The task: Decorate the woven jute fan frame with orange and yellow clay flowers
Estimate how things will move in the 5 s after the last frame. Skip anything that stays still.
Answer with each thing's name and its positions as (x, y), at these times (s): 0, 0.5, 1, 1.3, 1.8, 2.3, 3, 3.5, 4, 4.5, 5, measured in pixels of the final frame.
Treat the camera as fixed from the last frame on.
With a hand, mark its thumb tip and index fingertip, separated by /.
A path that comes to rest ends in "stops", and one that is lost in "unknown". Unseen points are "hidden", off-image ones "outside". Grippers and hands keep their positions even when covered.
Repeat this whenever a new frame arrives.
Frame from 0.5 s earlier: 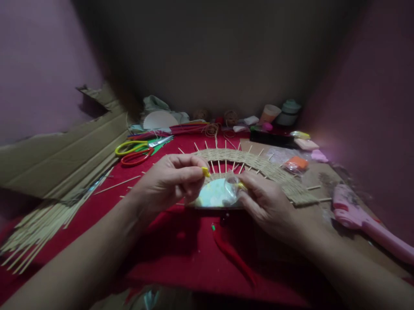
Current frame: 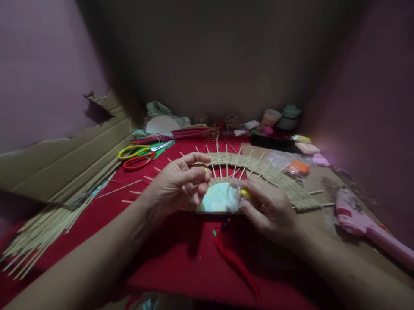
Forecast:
small yellow clay ball: (206, 171) (200, 167) (193, 163) (189, 160) hidden hidden hidden (158, 188) (156, 188) (157, 189) hidden
left hand: (209, 171)/(209, 166) (211, 172)/(214, 167) (205, 166)/(204, 163) (193, 154)/(193, 164) (158, 164)/(161, 163) (154, 177)/(154, 176) (153, 185)/(156, 186) (157, 187)/(162, 187) (153, 186)/(158, 188) (151, 191)/(159, 188) (150, 196)/(161, 190)

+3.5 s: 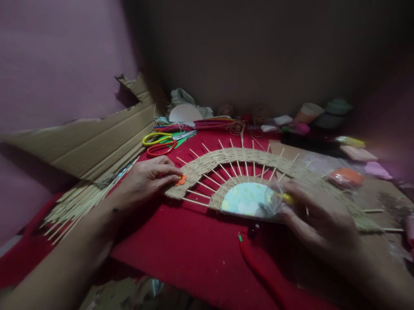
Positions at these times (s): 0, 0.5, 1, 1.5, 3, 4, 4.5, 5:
left hand: (180, 177)/(184, 177) (176, 175)/(180, 177) (175, 180)/(182, 178) (174, 186)/(183, 180) (179, 199)/(184, 184) (174, 203)/(183, 189) (171, 200)/(177, 185) (168, 195)/(172, 186)

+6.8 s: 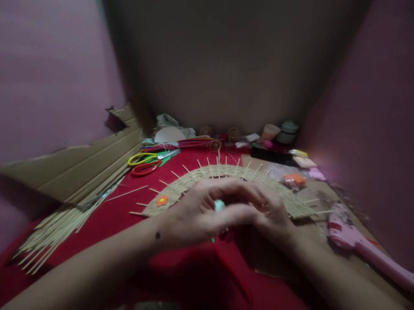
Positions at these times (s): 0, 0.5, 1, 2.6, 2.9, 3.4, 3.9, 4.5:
yellow clay in clear plastic bag: (245, 197) (242, 197) (242, 203) (282, 166) stops
orange clay in clear plastic bag: (294, 181) (294, 181) (294, 181) (295, 178) (294, 164) (232, 185) (235, 194) (237, 194)
left hand: (251, 213)/(258, 211) (229, 197)/(235, 198) (235, 201)/(238, 203) (236, 222)/(234, 228) (233, 211)/(237, 212) (225, 183)/(225, 185) (219, 189)/(224, 188) (227, 190)/(230, 189)
right hand: (246, 199)/(239, 189) (237, 203)/(234, 192) (238, 207)/(232, 196) (296, 180)/(290, 179) (293, 171)/(291, 168) (230, 195)/(234, 187) (233, 201)/(233, 192) (234, 201)/(229, 184)

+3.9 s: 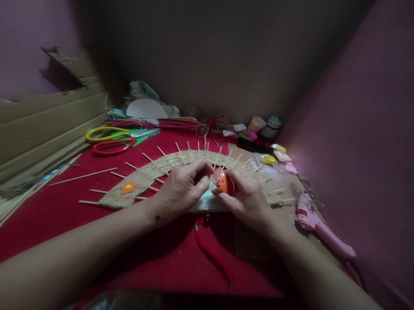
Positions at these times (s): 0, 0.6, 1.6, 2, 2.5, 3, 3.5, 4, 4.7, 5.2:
left hand: (207, 177)/(212, 176) (215, 178)/(217, 177) (215, 179)/(221, 177) (219, 182)/(223, 182) (216, 176)/(220, 175) (216, 181)/(218, 182) (215, 179)/(218, 177) (211, 164)/(205, 171) (210, 164)/(216, 163) (207, 159)/(208, 162)
right hand: (219, 190)/(220, 181) (220, 190)/(218, 172) (222, 189)/(215, 170) (225, 187)/(217, 168) (224, 187)/(217, 168) (222, 191)/(214, 172) (224, 189)/(217, 171) (226, 185)/(219, 171) (228, 186)/(222, 171) (228, 185)/(223, 170)

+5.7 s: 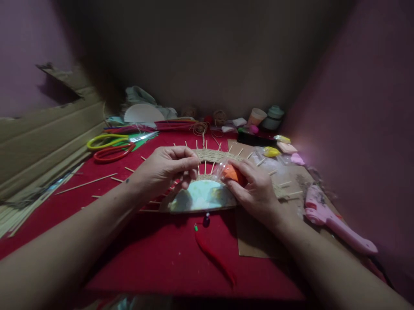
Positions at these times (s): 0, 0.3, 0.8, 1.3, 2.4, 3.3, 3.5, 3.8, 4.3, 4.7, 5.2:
orange clay in clear plastic bag: (230, 173) (231, 171) (231, 172) (231, 172) (230, 173) (221, 183) (220, 184) (219, 186) (225, 180) stops
small orange clay ball: hidden hidden (191, 159) (198, 166) hidden hidden hidden hidden (200, 189) stops
left hand: (200, 162)/(196, 166) (204, 166)/(208, 168) (197, 154)/(200, 163) (199, 160)/(204, 168) (204, 187)/(206, 188) (211, 180)/(214, 175) (211, 179)/(213, 179) (209, 182)/(209, 184) (202, 162)/(202, 165) (202, 160)/(204, 157) (204, 166)/(207, 160)
right hand: (231, 178)/(225, 162) (230, 176)/(226, 162) (230, 176)/(226, 162) (230, 177)/(227, 161) (229, 177)/(227, 161) (220, 188)/(215, 171) (219, 191)/(214, 173) (218, 190)/(211, 176) (223, 183)/(218, 170) stops

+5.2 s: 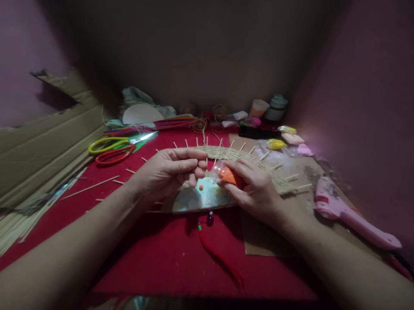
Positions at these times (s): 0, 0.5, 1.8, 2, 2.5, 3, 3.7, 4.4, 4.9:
orange clay in clear plastic bag: (228, 176) (227, 175) (231, 169) (233, 168) (232, 168) (232, 170) (221, 180) (220, 182) (226, 174)
left hand: (202, 163)/(206, 157) (199, 157)/(196, 160) (209, 181)/(213, 181) (211, 190)/(214, 190) (211, 188)/(214, 189) (205, 175)/(200, 175) (214, 177)/(209, 176) (210, 181)/(206, 186) (196, 154)/(197, 157)
right hand: (224, 180)/(219, 167) (225, 180)/(220, 166) (230, 174)/(226, 159) (231, 173)/(227, 158) (231, 173)/(226, 159) (230, 174)/(225, 161) (220, 185)/(215, 168) (221, 186)/(212, 172) (225, 178)/(219, 165)

